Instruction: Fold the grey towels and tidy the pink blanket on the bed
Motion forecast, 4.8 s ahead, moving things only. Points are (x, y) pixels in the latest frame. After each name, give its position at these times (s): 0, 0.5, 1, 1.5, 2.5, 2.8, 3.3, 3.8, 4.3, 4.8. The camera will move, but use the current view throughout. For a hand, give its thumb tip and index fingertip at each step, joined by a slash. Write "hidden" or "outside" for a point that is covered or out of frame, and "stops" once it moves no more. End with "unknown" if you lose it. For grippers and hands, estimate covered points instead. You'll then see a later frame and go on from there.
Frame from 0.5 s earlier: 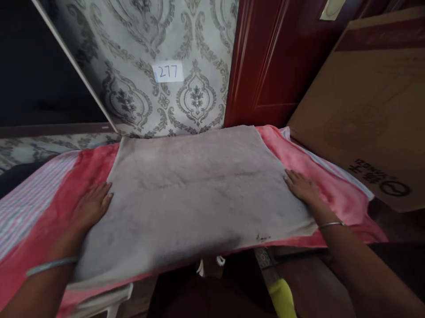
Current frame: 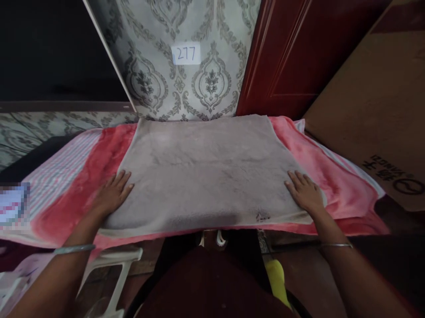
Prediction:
left hand: (132, 185)/(130, 174) (131, 184)/(131, 177) (200, 180)/(200, 169) (132, 167)/(128, 161) (146, 159)/(144, 160) (185, 153)/(184, 146) (187, 157)/(186, 149) (151, 141)/(150, 137) (181, 159)/(182, 151) (179, 164)/(176, 155)
right hand: (287, 183)/(288, 173) (292, 181)/(293, 177) (209, 180)/(208, 170) (283, 171)/(287, 164) (271, 148)/(272, 144) (238, 147)/(236, 140) (249, 139)/(250, 137) (233, 151)/(232, 145) (234, 148)/(233, 144) (221, 164)/(222, 154)

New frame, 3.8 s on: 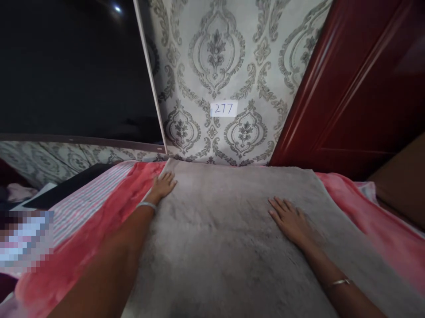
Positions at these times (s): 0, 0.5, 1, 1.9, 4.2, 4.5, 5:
grey towel: (232, 231) (232, 231) (232, 231) (234, 240) (238, 242) (238, 240) (234, 233)
left hand: (177, 182)/(176, 176) (204, 213)/(206, 200) (200, 220)/(198, 204) (146, 214)/(143, 206) (165, 222)/(169, 215) (166, 218)/(167, 217) (163, 214)/(164, 212)
right hand: (271, 212)/(269, 201) (273, 210)/(271, 200) (255, 231)/(256, 215) (348, 250)/(359, 248) (374, 257)/(364, 238) (369, 262)/(348, 236) (359, 258)/(345, 248)

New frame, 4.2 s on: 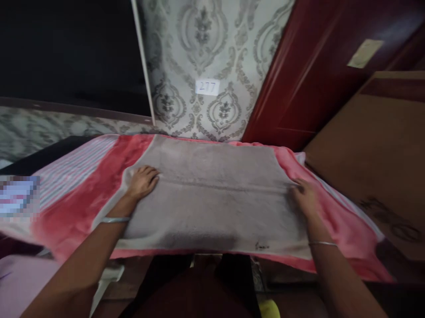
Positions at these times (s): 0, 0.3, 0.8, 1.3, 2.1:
left hand: (157, 178)/(160, 176) (158, 176)/(158, 176) (155, 172)/(155, 174) (156, 174)/(155, 174) (143, 185)/(142, 185)
right hand: (289, 187)/(287, 180) (286, 190)/(280, 180) (283, 190)/(278, 187) (283, 192)/(279, 188) (302, 207)/(297, 202)

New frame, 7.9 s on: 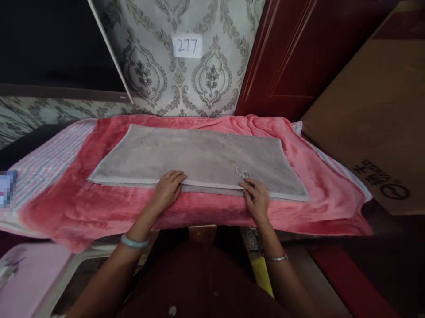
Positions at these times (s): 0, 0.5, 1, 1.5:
left hand: (181, 184)/(188, 178) (179, 184)/(184, 185) (149, 187)/(155, 182) (140, 186)/(146, 184)
right hand: (245, 189)/(238, 184) (247, 191)/(240, 189) (257, 197)/(254, 188) (267, 194)/(261, 189)

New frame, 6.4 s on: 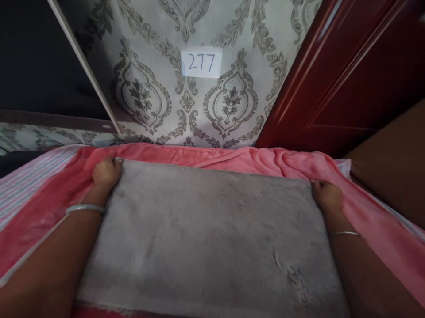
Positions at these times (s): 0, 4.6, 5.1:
grey towel: (212, 234) (249, 259) (248, 244)
left hand: (120, 160)/(114, 161) (141, 237)/(153, 223) (174, 263)/(186, 239)

